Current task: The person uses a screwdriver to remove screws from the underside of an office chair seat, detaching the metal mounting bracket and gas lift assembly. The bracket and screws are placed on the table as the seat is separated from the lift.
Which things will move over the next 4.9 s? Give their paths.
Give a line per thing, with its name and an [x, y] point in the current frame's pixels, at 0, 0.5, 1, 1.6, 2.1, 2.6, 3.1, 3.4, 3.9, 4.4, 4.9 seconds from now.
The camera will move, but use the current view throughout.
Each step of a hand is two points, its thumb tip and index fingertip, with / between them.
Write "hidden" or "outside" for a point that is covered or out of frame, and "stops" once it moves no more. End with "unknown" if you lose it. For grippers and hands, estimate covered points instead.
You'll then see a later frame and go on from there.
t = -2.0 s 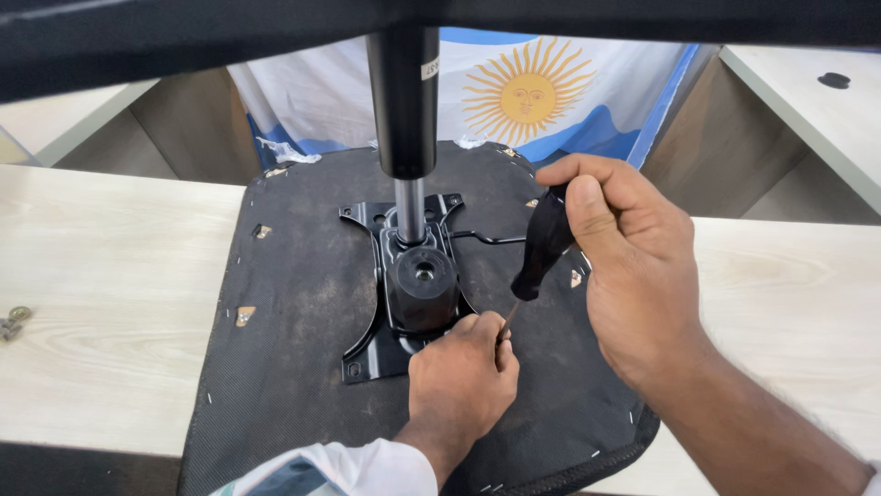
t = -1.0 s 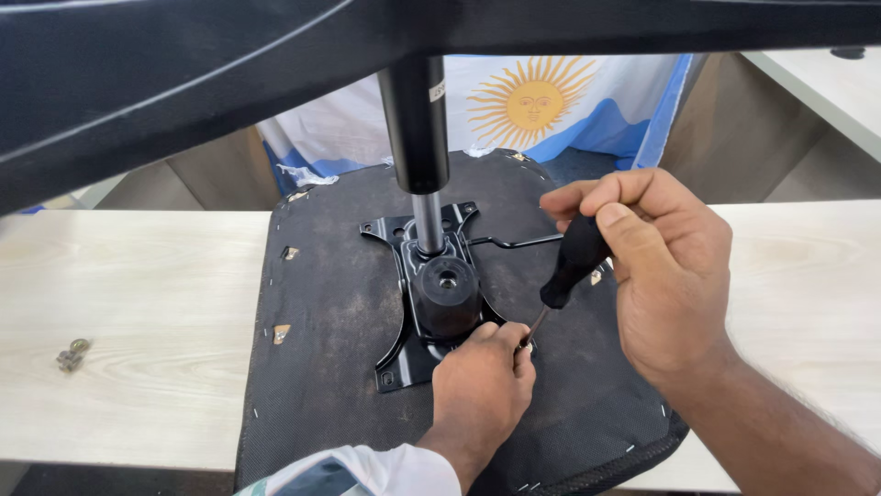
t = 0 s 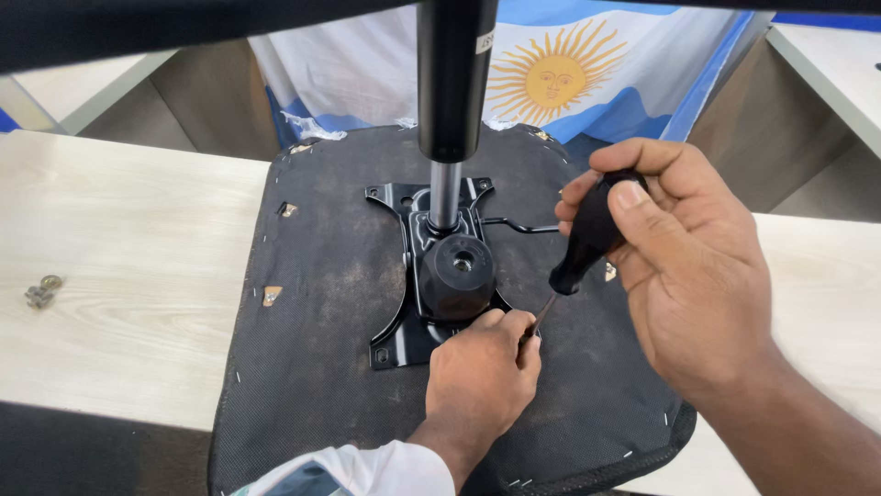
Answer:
black-handled screwdriver: [577, 259] [580, 267] [603, 277] [579, 258] [580, 281] [574, 266] [590, 287] [572, 272] [603, 288] [562, 300] [581, 283]
right hand: [629, 196]/[607, 173] [599, 181]/[617, 173] [633, 175]/[636, 176] [638, 162]/[604, 173] [613, 179]/[600, 192] [616, 159]/[613, 192] [626, 190]/[614, 216] [604, 175]/[613, 186] [709, 171]/[650, 214] [578, 218]/[591, 226] [643, 154]/[586, 215]

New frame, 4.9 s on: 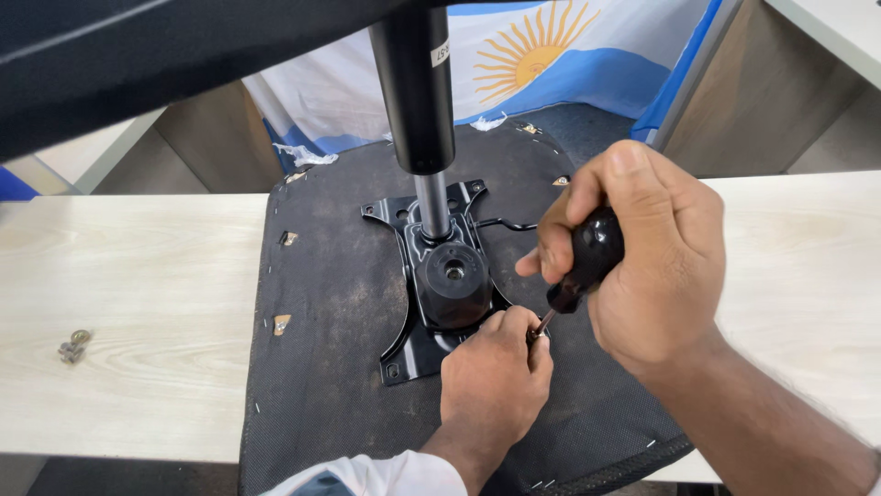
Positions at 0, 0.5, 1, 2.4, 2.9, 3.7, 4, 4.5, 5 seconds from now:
black-handled screwdriver: [577, 278] [570, 265] [599, 279] [579, 271] [583, 265] [567, 257] [564, 244] [565, 255] [577, 243]
right hand: [622, 144]/[574, 210] [554, 170]/[586, 202] [623, 188]/[593, 189] [563, 190]/[585, 147] [618, 187]/[589, 180] [575, 167]/[596, 151] [631, 132]/[575, 150] [576, 167]/[579, 179] [650, 131]/[593, 148]

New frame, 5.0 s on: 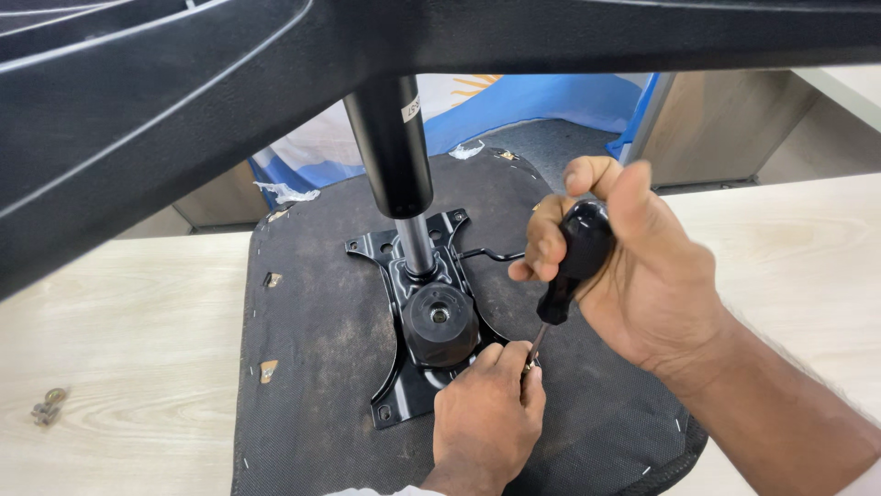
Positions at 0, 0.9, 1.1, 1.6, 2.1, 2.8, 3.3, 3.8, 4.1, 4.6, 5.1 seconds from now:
black-handled screwdriver: [564, 285] [553, 288] [561, 281] [563, 292] [575, 299] [571, 282] [571, 289] [583, 283] [567, 280] [570, 285] [546, 301]
right hand: [626, 178]/[573, 192] [577, 202]/[567, 207] [620, 174]/[564, 196] [614, 198]/[570, 215] [590, 187]/[577, 217] [658, 161]/[587, 187] [595, 184]/[603, 198] [657, 165]/[596, 199] [602, 164]/[586, 192] [617, 156]/[568, 210] [544, 208]/[550, 227]

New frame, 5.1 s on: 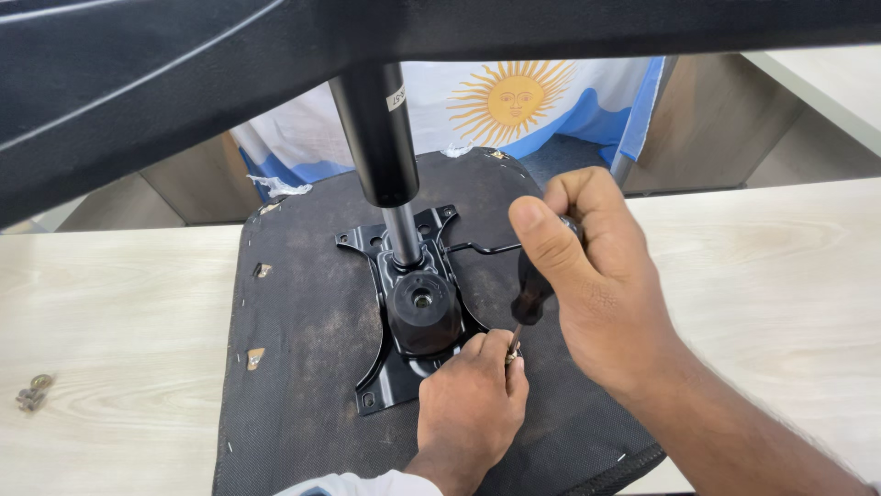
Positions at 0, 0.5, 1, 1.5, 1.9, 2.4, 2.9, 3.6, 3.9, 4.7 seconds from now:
black-handled screwdriver: [533, 292] [561, 290] [533, 277] [548, 282] [537, 274] [566, 290] [553, 316] [593, 350] [597, 348] [567, 378]
small metal screw: [512, 354] [512, 355] [511, 353] [511, 354] [511, 354] [511, 355] [514, 355] [508, 365] [511, 370] [465, 397]
left hand: [519, 361]/[506, 349] [518, 362]/[505, 350] [516, 361]/[503, 348] [516, 363]/[504, 348] [516, 361]/[504, 349] [518, 362]/[506, 353] [525, 360]/[514, 353] [535, 368]/[506, 363] [534, 377]/[512, 351] [521, 372]/[505, 373]
right hand: [533, 203]/[539, 222] [611, 181]/[566, 218] [569, 180]/[530, 199] [569, 183]/[568, 193] [586, 167]/[530, 190] [607, 159]/[582, 228] [563, 229]/[578, 278] [621, 264]/[619, 316] [626, 261]/[620, 315] [524, 333]/[548, 375]

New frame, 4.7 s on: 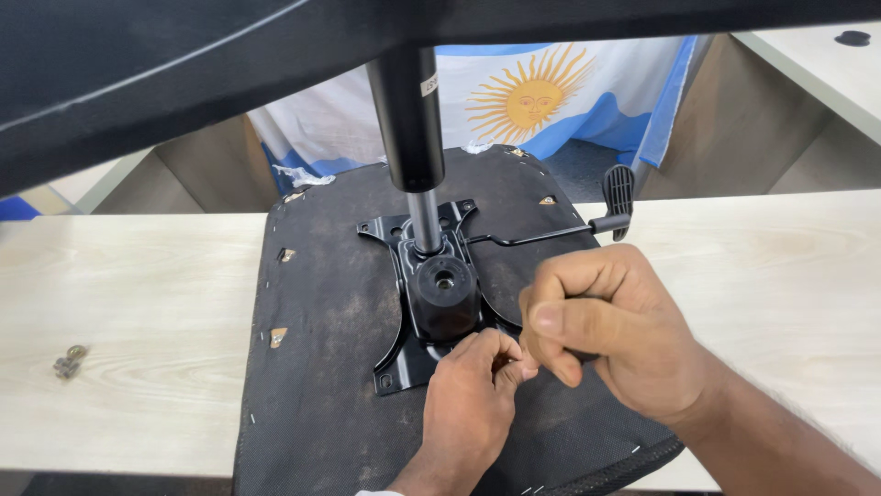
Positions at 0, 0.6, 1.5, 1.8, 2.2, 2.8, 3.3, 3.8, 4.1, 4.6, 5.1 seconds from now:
black-handled screwdriver: [584, 353] [482, 383] [78, 404] [173, 382] [212, 383] [164, 420] [159, 420] [181, 436] [269, 454] outside [659, 452]
small metal screw: [479, 381] [438, 402] hidden hidden [97, 359] [89, 361] [85, 365] hidden hidden hidden hidden
left hand: [535, 359]/[519, 359] [455, 403]/[452, 391] [137, 402]/[144, 417] [103, 378]/[97, 389] [104, 370]/[98, 382] [98, 374]/[87, 373] [95, 377]/[82, 374] [117, 408]/[104, 384] [222, 437]/[229, 407] [331, 455]/[333, 448] [412, 267]/[399, 253]
right hand: [543, 309]/[565, 351] [438, 409]/[468, 432] [31, 357]/[68, 312] [157, 299]/[204, 291] [220, 383]/[215, 397] [144, 445]/[166, 432] [140, 455]/[157, 441] [160, 472]/[173, 455] outside/[253, 475] outside [606, 439]/[585, 446]

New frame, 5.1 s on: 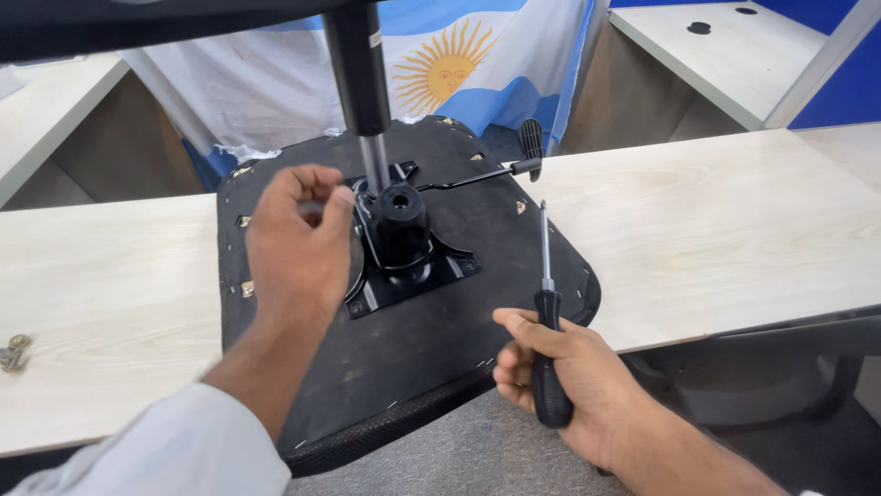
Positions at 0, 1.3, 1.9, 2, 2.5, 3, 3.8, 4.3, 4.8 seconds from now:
black-handled screwdriver: [548, 311] [461, 250] [476, 246] [472, 249] [468, 250] [471, 245] [484, 238] [487, 233] [578, 229]
black mounting bracket with gas lift and chair base: [376, 163] [384, 166] [388, 156] [389, 155] [385, 158] [386, 157] [392, 159] [396, 162] [492, 145]
left hand: [346, 194]/[334, 186] [382, 107]/[348, 108] [452, 230]/[444, 194] [454, 224]/[443, 192] [457, 221]/[431, 190] [459, 235]/[426, 196] [416, 66]/[388, 33] [420, 64]/[390, 36] [537, 35]/[515, 5]
right hand: [510, 308]/[498, 322] [445, 214]/[434, 249] [452, 266]/[476, 241] [449, 268]/[475, 243] [448, 269]/[478, 245] [448, 271]/[476, 253] [475, 250]/[484, 246] [480, 248]/[491, 250] [576, 247]/[589, 249]

